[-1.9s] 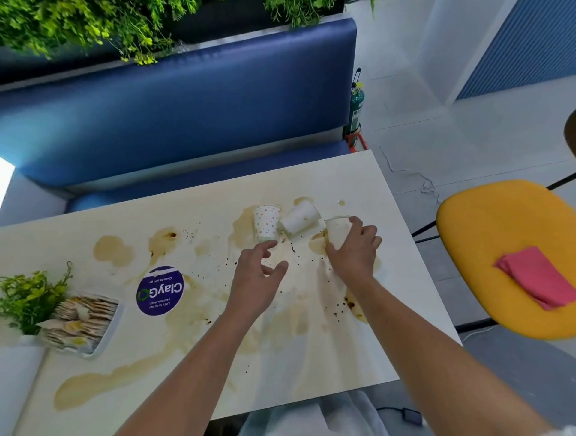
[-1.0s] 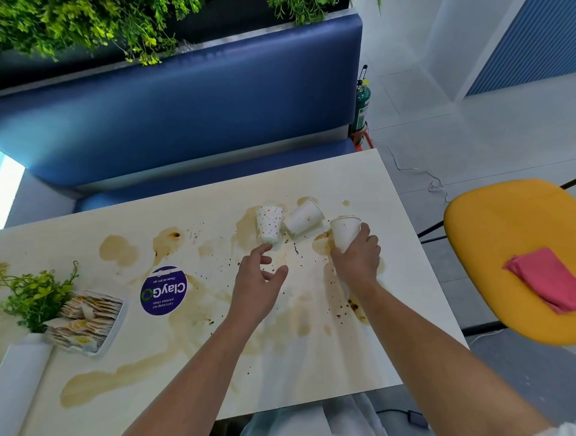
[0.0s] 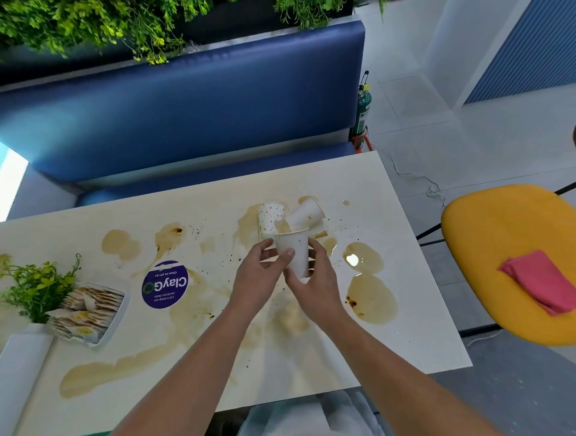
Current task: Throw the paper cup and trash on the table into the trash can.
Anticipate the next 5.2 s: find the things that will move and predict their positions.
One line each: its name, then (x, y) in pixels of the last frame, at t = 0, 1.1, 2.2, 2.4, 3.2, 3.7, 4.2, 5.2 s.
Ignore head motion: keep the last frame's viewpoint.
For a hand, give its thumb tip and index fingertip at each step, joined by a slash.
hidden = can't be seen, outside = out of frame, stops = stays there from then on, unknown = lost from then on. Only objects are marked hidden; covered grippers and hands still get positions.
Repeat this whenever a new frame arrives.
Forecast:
plain white paper cup: (293, 253) (277, 266) (263, 267) (264, 271) (273, 263) (275, 261) (271, 257) (251, 260)
left hand: (290, 248)/(273, 238) (277, 264)/(279, 257) (266, 263)/(256, 256) (267, 266)/(257, 259) (277, 255)/(273, 251) (281, 256)/(275, 249) (277, 251)/(268, 245) (256, 254)/(247, 248)
right hand: (287, 264)/(304, 239) (292, 257)/(283, 245) (321, 248)/(325, 236) (323, 250)/(322, 241) (284, 261)/(289, 258) (298, 262)/(282, 252) (306, 238)/(306, 222) (323, 216)/(315, 216)

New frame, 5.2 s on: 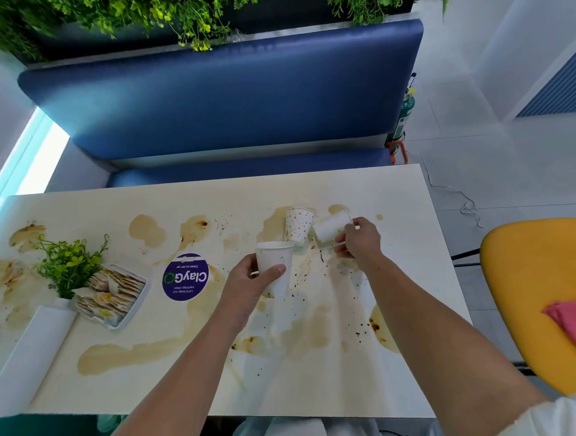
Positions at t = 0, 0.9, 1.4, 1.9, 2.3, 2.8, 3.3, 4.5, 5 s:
plain white paper cup: (275, 267) (226, 292) (154, 352) outside outside (121, 427) stops
off-white paper cup: (332, 227) (249, 273) (135, 340) (82, 419) (91, 433) outside stops
left hand: (283, 267)/(273, 256) (189, 309)/(188, 292) (64, 398)/(53, 382) outside outside outside outside (218, 281)/(204, 261) (237, 278)/(223, 259)
right hand: (355, 230)/(346, 228) (245, 273)/(241, 277) (86, 354)/(90, 357) outside outside outside (29, 393)/(19, 383) (288, 240)/(292, 221) (307, 216)/(307, 207)

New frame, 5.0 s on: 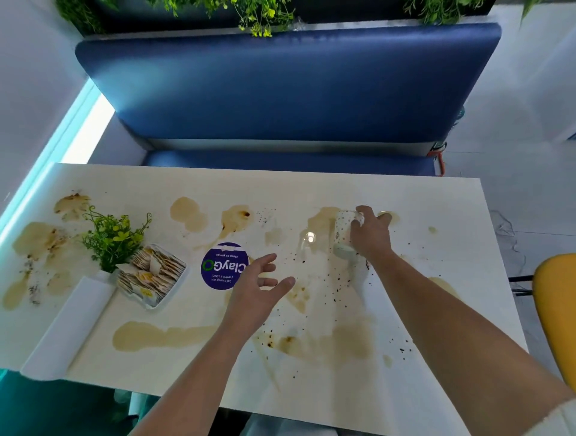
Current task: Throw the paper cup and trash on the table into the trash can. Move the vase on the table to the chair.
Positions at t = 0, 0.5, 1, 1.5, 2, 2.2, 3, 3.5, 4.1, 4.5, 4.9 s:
polka-dot paper cup: (347, 231) (336, 228) (302, 257) (285, 273) (232, 286) (199, 298) (117, 368) (111, 394) (158, 391) stops
left hand: (292, 277)/(276, 255) (299, 270)/(282, 247) (317, 284)/(286, 249) (293, 296)/(266, 269) (205, 320)/(180, 295) (159, 339)/(122, 312) (16, 426)/outside outside outside (7, 399)/outside (29, 366)/outside
right hand: (359, 220)/(358, 210) (357, 217)/(353, 218) (322, 255)/(317, 253) (292, 278)/(289, 260) (195, 305)/(202, 266) (144, 323)/(156, 287) outside/(2, 387) outside (1, 414)/(6, 407) (58, 363)/(56, 354) (82, 339)/(85, 322)

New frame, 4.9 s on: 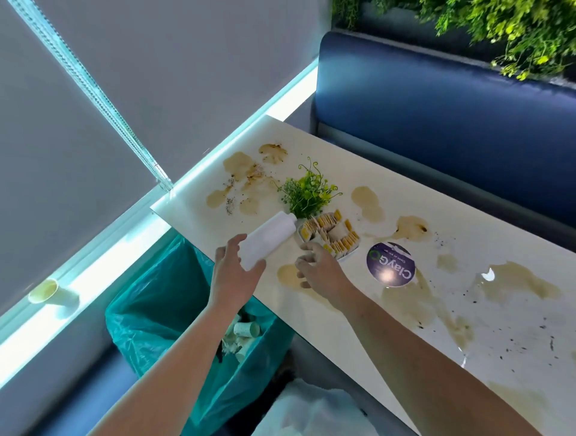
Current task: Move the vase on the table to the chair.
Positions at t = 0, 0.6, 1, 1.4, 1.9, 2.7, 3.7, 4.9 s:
white vase with green plant: (268, 237) (265, 239) (265, 240) (264, 242) (285, 226) (477, 292) outside outside
left hand: (263, 258)/(245, 234) (263, 231)/(262, 208) (263, 228)/(264, 215) (260, 232)/(263, 218) (282, 217)/(284, 199) (489, 291)/(490, 260) outside outside
right hand: (296, 260)/(297, 248) (277, 236)/(294, 226) (268, 226)/(295, 222) (268, 227)/(291, 216) (289, 211)/(313, 195) (514, 285)/(547, 257) outside outside

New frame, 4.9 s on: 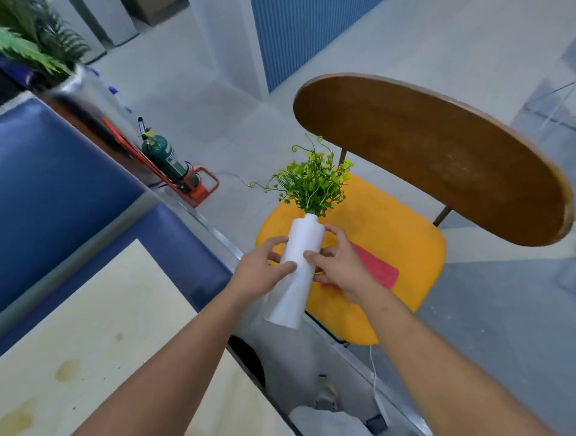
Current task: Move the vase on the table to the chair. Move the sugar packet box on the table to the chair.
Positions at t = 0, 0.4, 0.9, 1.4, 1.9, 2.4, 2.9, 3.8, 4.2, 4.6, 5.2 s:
white vase with green plant: (298, 267) (307, 243) (311, 238) stops
left hand: (295, 263)/(289, 237) (308, 236)/(304, 215) (313, 231)/(308, 211) (318, 235)/(303, 210) (313, 238)/(295, 212) (274, 247)/(254, 216) (67, 418)/(19, 381) outside outside outside outside
right hand: (304, 253)/(320, 226) (316, 229)/(331, 210) (321, 225)/(335, 206) (322, 224)/(340, 206) (322, 227)/(337, 207) (307, 236)/(322, 209) (123, 371)/(131, 318) outside outside outside outside

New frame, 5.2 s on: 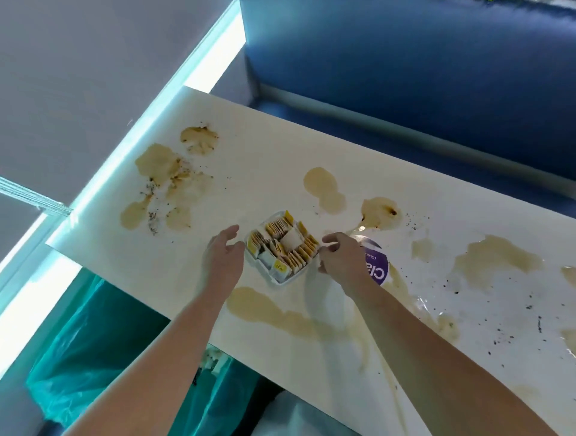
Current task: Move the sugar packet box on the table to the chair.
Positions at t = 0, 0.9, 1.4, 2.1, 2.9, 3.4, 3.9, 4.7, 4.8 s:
sugar packet box: (282, 247) (281, 247) (283, 241) (362, 227) outside outside outside outside outside
left hand: (238, 240)/(239, 223) (247, 241)/(250, 235) (243, 238)/(249, 232) (321, 229)/(326, 220) outside outside outside outside outside
right hand: (323, 251)/(321, 243) (314, 257)/(311, 252) (315, 252)/(314, 248) (415, 250)/(414, 245) outside outside outside outside outside

